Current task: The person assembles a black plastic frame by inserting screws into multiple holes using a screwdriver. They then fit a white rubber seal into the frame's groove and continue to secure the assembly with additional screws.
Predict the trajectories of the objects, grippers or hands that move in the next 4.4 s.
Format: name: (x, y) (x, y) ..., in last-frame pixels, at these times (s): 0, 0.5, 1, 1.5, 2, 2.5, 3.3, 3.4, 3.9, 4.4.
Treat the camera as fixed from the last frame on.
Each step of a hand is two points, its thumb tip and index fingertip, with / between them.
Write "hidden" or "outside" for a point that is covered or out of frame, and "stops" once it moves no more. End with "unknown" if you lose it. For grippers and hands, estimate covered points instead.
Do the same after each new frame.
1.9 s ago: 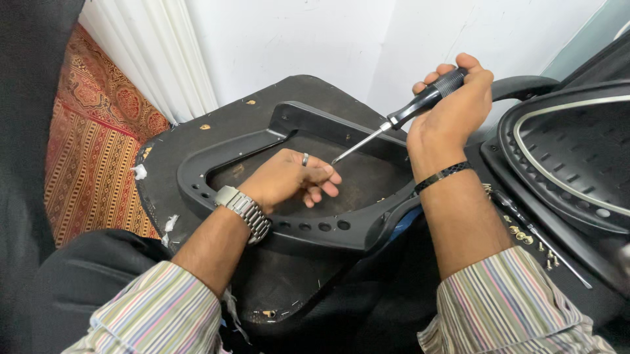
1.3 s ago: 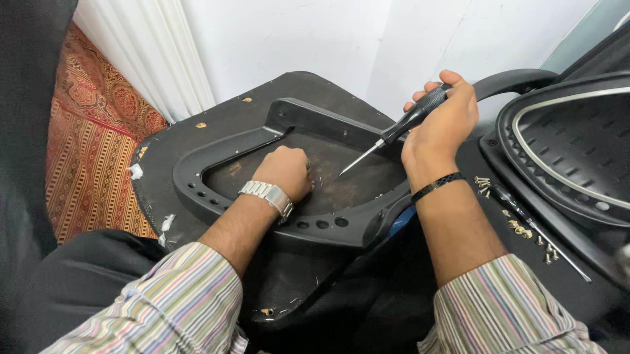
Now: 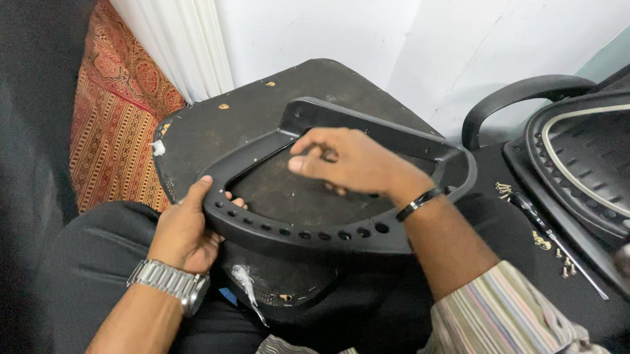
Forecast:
black plastic frame: (340, 182) (356, 185) (354, 181) stops
black-handled screwdriver: (330, 154) (291, 127) (279, 130) (282, 127) (275, 124) (272, 128) (250, 128) (254, 130) (256, 128) (259, 123)
small metal screw: hidden (253, 203) (251, 197) (247, 195) (249, 195) (245, 200) stops
left hand: (206, 179)/(220, 189) (215, 180)/(240, 191) (219, 182)/(243, 193) (221, 184)/(242, 194) (220, 185)/(241, 196) (219, 187)/(240, 202) (218, 191)/(237, 207) (220, 190)/(239, 206) (222, 191)/(239, 201) (225, 195)/(236, 201)
right hand: (300, 176)/(301, 158) (295, 73)/(308, 49) (267, 87)/(282, 62) (272, 79)/(290, 52) (261, 95)/(278, 36) (255, 100)/(288, 51) (249, 105)/(245, 53) (232, 93)/(241, 50) (250, 72)/(247, 44) (283, 59)/(266, 47)

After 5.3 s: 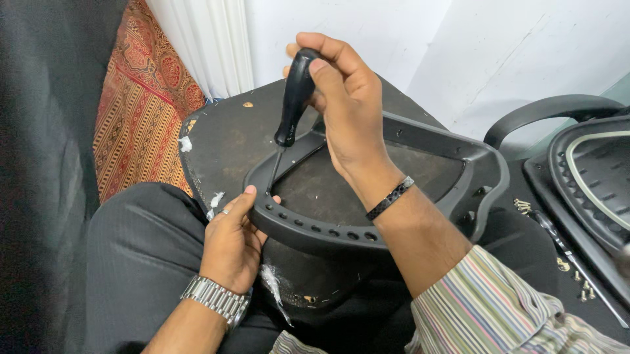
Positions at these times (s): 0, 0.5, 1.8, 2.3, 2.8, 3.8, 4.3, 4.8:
black plastic frame: (376, 181) (377, 180) (377, 180) (378, 182) (367, 189) (365, 192) (359, 180) (367, 183)
black-handled screwdriver: (290, 120) (292, 120) (327, 107) (382, 109) (439, 116) (450, 121) (442, 114) (349, 141)
small metal screw: (269, 194) (269, 193) (287, 178) (323, 171) (372, 166) (369, 181) stops
small metal screw: hidden hidden hidden hidden hidden hidden (285, 176) (306, 200)
left hand: (247, 190)/(258, 196) (248, 189)/(259, 196) (247, 189)/(262, 195) (296, 179)/(289, 158) (345, 178)/(346, 181) (292, 154)/(277, 170) (274, 159)/(281, 177) (276, 187)/(302, 200)
right hand: (313, 66)/(301, 44) (321, 63)/(308, 49) (361, 49)/(357, 23) (440, 50)/(434, 31) (502, 67)/(500, 48) (521, 78)/(519, 56) (513, 67)/(512, 48) (374, 94)/(379, 69)

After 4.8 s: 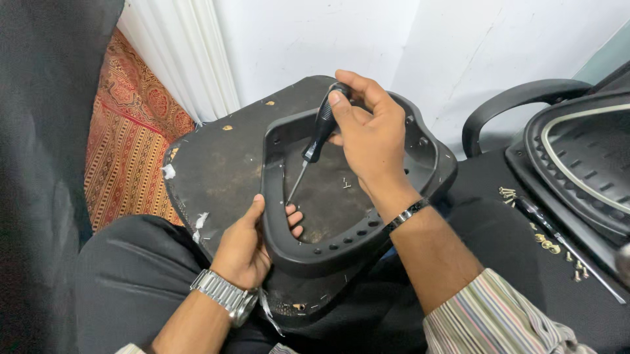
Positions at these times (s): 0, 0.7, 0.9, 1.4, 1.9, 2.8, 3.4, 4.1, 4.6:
black-handled screwdriver: (317, 144) (296, 140) (292, 141) (292, 144) (295, 145) (282, 147) (295, 143) stops
right hand: (333, 97)/(337, 73) (302, 97)/(298, 66) (300, 101)/(291, 73) (294, 113)/(294, 80) (284, 114)/(303, 85) (271, 109)/(270, 80) (305, 101)/(295, 80) (300, 97)/(291, 71) (288, 88)/(291, 74)

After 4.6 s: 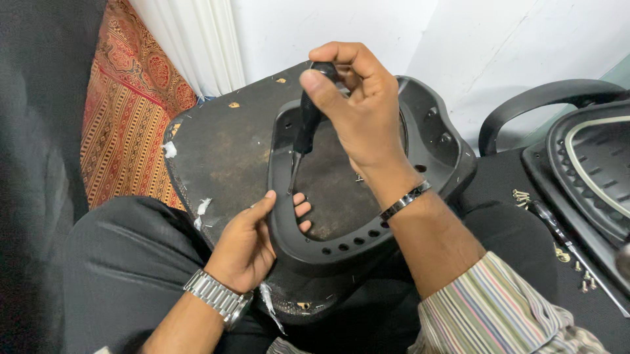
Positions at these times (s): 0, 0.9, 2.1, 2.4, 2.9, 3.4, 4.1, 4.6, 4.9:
black-handled screwdriver: (306, 130) (309, 128) (335, 148) (361, 197) (355, 198) (339, 144) (308, 121) stops
right hand: (306, 73)/(310, 58) (331, 62)/(309, 54) (296, 145)/(294, 145) (290, 187)/(298, 185) (294, 187)/(298, 185) (309, 114)/(308, 71) (297, 86)/(314, 42) (302, 83)/(321, 39) (302, 85)/(321, 40)

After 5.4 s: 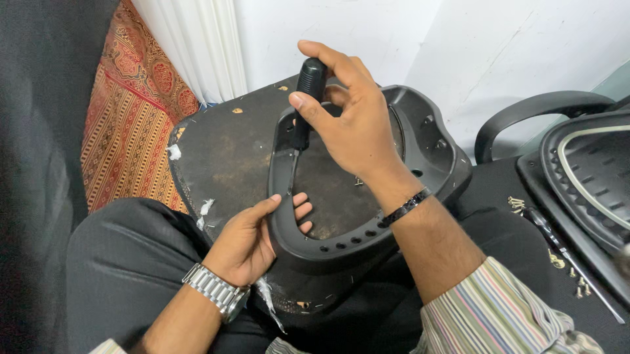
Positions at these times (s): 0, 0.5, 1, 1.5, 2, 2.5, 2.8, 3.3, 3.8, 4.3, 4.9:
black-handled screwdriver: (303, 125) (307, 125) (342, 109) (353, 190) (349, 189) (356, 192) (348, 192) (355, 191) (395, 165) (393, 163) (373, 203)
small metal screw: (290, 193) (290, 193) (290, 193) hidden hidden hidden hidden hidden hidden (339, 179) (339, 179)
right hand: (294, 97)/(303, 44) (314, 82)/(313, 42) (336, 47)/(326, 41) (293, 189)/(296, 186) (295, 192)/(296, 188) (292, 187)/(301, 173) (293, 192)/(298, 184) (294, 186)/(303, 179) (338, 163)/(350, 154) (329, 158)/(355, 161) (306, 225)/(325, 208)

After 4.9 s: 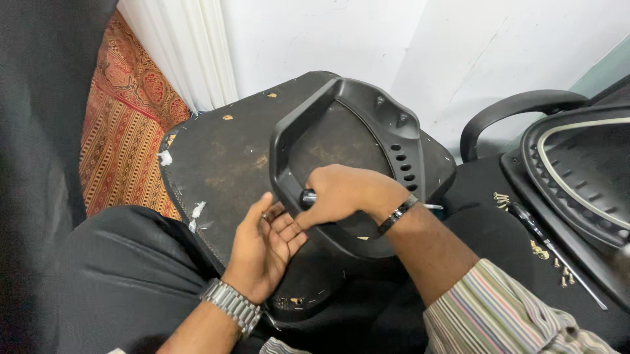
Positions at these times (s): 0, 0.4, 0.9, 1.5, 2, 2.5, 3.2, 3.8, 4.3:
black-handled screwdriver: (369, 202) (370, 195) (324, 127) (315, 130) (301, 133) (321, 129) (318, 131) (319, 129) (326, 126)
left hand: (268, 193)/(293, 201) (279, 195)/(296, 195) (286, 205)/(301, 202) stops
right hand: (305, 225)/(322, 208) (326, 202)/(317, 172) (316, 94)/(342, 50) (308, 109)/(323, 61) (290, 120)/(290, 64) (345, 86)/(333, 64) (328, 76)/(323, 64) (327, 66)/(315, 63) (353, 67)/(336, 61)

